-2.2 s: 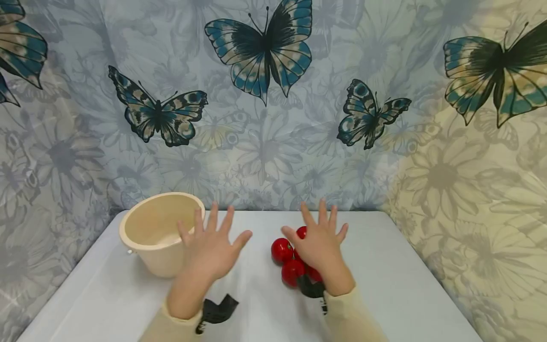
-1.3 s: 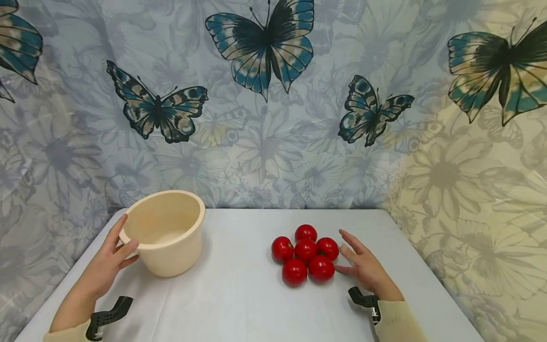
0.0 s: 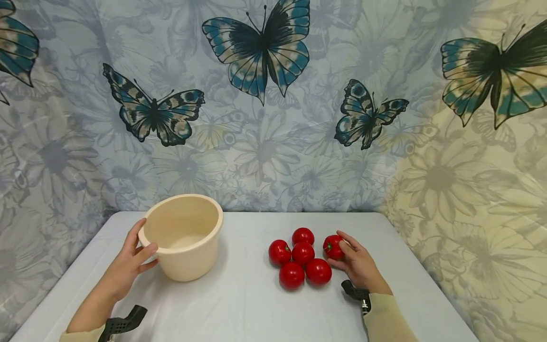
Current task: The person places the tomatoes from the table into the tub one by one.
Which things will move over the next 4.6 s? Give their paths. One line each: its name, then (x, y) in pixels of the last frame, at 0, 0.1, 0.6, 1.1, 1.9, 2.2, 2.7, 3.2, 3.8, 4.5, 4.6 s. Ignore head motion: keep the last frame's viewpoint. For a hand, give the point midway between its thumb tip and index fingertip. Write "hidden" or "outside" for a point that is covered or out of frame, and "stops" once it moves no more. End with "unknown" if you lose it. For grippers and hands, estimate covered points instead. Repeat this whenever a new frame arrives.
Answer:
cream plastic tub: (183, 237) (185, 238) (199, 239) (207, 241) stops
red tomato: (334, 247) (340, 246) (339, 222) (284, 214) (225, 219) (225, 219) (225, 221) (220, 249) stops
left hand: (157, 230) (160, 230) (175, 232) (184, 234) stops
right hand: (347, 237) (353, 234) (353, 214) (296, 204) (230, 212) (229, 213) (228, 214) (227, 216) (240, 215) (347, 224) (359, 228)

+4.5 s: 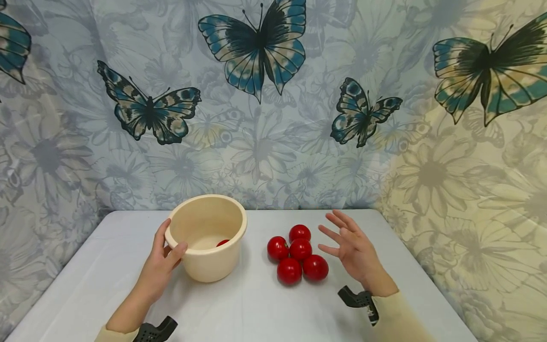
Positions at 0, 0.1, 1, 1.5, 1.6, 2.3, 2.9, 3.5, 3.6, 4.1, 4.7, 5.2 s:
red tomato: (315, 268) (315, 268) (315, 268) (315, 268) (315, 268) (316, 268) (316, 267) (320, 265) (321, 265) (331, 259) stops
right hand: (344, 220) (355, 223) (359, 255) (346, 260) (341, 260) (321, 261) (320, 263) (327, 259) (330, 257) (341, 250) (350, 247) (346, 249)

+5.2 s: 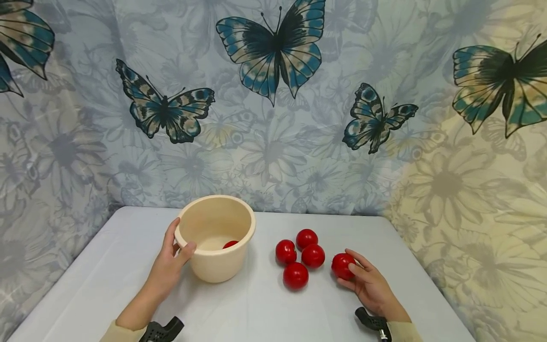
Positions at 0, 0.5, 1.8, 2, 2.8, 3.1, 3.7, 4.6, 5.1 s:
red tomato: (344, 266) (346, 265) (281, 209) (270, 205) (233, 220) (232, 221) (226, 225) (204, 243) (204, 243)
right hand: (355, 257) (358, 255) (288, 197) (276, 193) (235, 212) (234, 213) (231, 216) (232, 217) (243, 209)

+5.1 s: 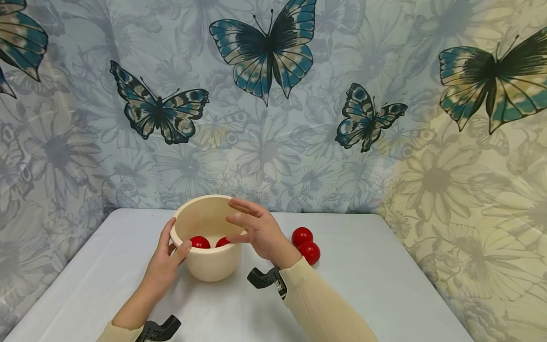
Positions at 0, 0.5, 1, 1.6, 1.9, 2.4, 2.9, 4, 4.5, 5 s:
right hand: (238, 207) (260, 208) (315, 219) (357, 243) (354, 251) (348, 258) (334, 254) (319, 250) stops

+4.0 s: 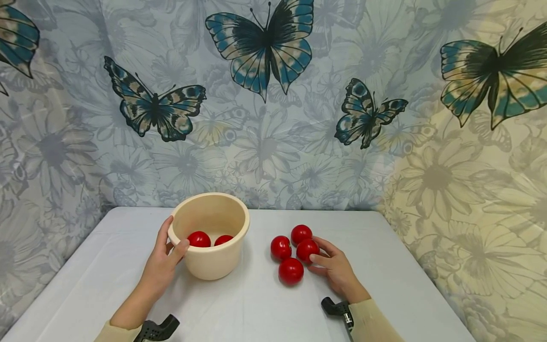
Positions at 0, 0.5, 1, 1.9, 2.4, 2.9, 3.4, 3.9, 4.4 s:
red tomato: (308, 251) (307, 252) (307, 251) (313, 249) (322, 246) (331, 239) (329, 233) (312, 220) (281, 206)
right hand: (318, 247) (317, 247) (315, 247) (325, 243) (337, 240) (347, 234) (345, 227) (328, 213) (295, 197)

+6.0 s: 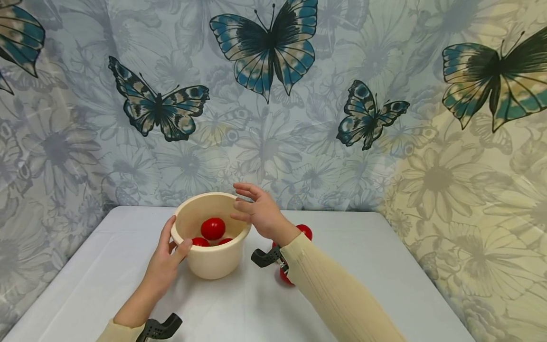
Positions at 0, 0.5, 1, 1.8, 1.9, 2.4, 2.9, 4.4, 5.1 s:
red tomato: (285, 276) (285, 276) (285, 276) (285, 276) (285, 276) (285, 276) (285, 276) (299, 267) (311, 261)
right hand: (240, 195) (248, 193) (287, 200) (327, 238) (327, 243) (316, 261) (308, 267) (310, 261) (321, 254)

